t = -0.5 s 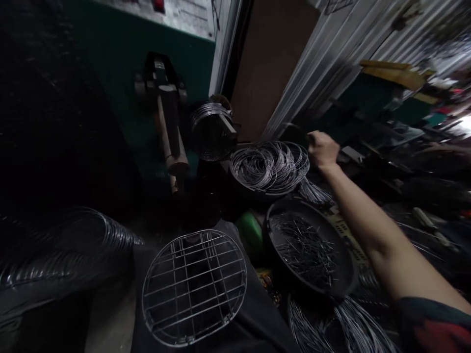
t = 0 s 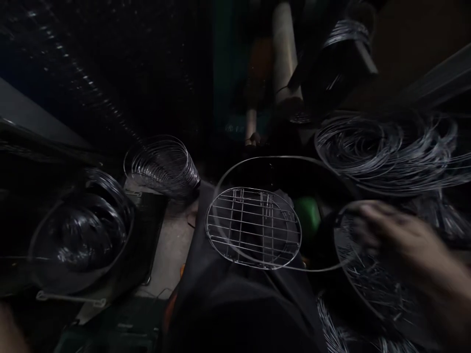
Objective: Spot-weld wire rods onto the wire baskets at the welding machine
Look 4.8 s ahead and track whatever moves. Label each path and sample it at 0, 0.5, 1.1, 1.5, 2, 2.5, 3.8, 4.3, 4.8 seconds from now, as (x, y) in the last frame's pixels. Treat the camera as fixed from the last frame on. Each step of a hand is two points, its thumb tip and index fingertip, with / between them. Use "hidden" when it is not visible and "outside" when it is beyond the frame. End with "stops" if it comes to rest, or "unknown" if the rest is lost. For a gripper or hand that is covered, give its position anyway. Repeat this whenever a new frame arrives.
oval wire basket: (253, 228) (253, 228) (253, 228) (253, 228) (255, 225) (256, 227) (226, 219) (238, 210) (253, 199)
oval wire ring: hidden (259, 221) (253, 228) (255, 229) (253, 228) (254, 230) (225, 220) hidden hidden

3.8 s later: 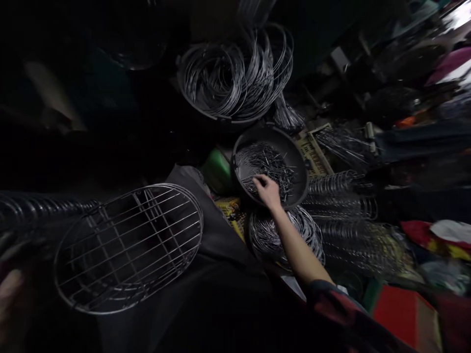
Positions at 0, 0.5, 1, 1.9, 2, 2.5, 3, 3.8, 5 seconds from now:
oval wire basket: (131, 249) (130, 235) (129, 216) (129, 215) (120, 211) (77, 180) (73, 171) (67, 166) (76, 203)
short wire rod: hidden hidden (252, 177) (127, 219) (112, 214) (69, 183) (63, 169) hidden hidden
right hand: (253, 179)/(249, 177) (251, 171)/(250, 167) (249, 177)/(248, 174) (140, 235)/(128, 230) (124, 235)/(113, 229) (94, 204)/(79, 202) (81, 190)/(73, 182) (73, 154)/(76, 151) (126, 221)/(130, 212)

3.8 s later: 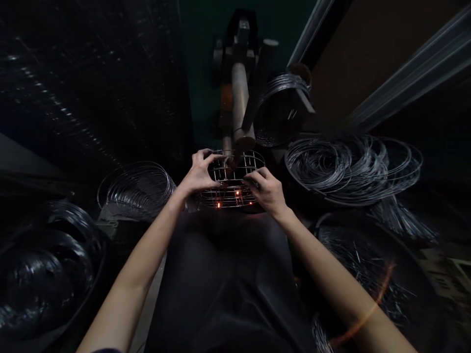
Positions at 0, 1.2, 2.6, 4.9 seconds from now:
oval wire basket: (233, 180) (230, 200) (232, 189) hidden
left hand: (224, 186)/(223, 157) (217, 219)/(213, 179) (226, 200)/(223, 166) unknown
right hand: (244, 177)/(241, 175) (255, 225)/(251, 220) (239, 191)/(229, 183) (310, 238)/(308, 239)

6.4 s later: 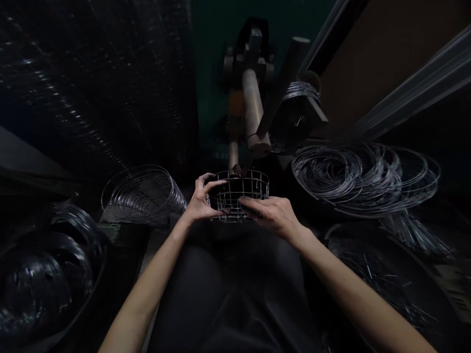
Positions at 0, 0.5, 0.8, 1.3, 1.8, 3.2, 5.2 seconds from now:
oval wire basket: (237, 195) (237, 197) (236, 191) (234, 182) (232, 179) (236, 199) hidden
left hand: (227, 212)/(224, 183) (226, 210)/(223, 179) (226, 196)/(222, 169) (225, 182)/(221, 157) (216, 198)/(200, 161) (229, 216)/(232, 184) unknown
right hand: (245, 208)/(238, 200) (243, 204)/(238, 196) (243, 191)/(238, 183) (248, 174)/(247, 173) (295, 212)/(280, 217) (246, 214)/(237, 204) (356, 271)/(352, 267)

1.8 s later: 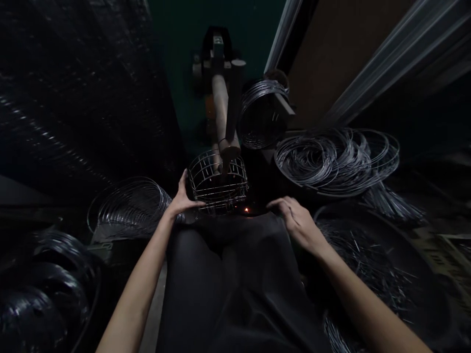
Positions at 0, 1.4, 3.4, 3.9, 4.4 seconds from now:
oval wire basket: (218, 179) (222, 199) hidden hidden (226, 207)
left hand: (204, 200)/(184, 167) (219, 216)/(216, 185) unknown
right hand: (276, 202)/(266, 209) (233, 211)/(224, 203) (345, 247)/(341, 244) (332, 250)/(331, 245) (310, 238)/(308, 236)

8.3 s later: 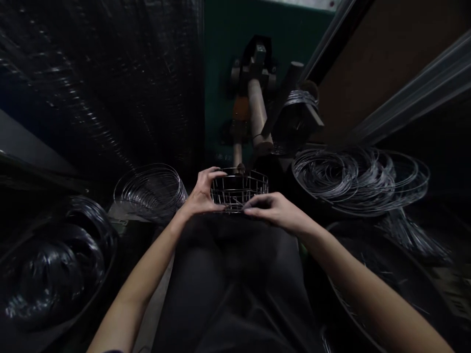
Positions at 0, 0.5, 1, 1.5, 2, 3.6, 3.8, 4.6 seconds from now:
oval wire basket: (238, 191) (247, 197) (248, 192) (245, 191) (244, 181) hidden (242, 201) (249, 207)
short wire rod: hidden hidden hidden hidden hidden (338, 240) (324, 235) (248, 208)
left hand: (227, 204)/(224, 174) (237, 212)/(238, 188) (240, 203)/(240, 179) (241, 194)/(236, 166) (240, 181)/(234, 154) unknown
right hand: (245, 209)/(243, 210) (252, 212)/(242, 204) (254, 203)/(245, 196) (253, 193)/(243, 186) (254, 178)/(254, 176) (341, 239)/(341, 241) unknown

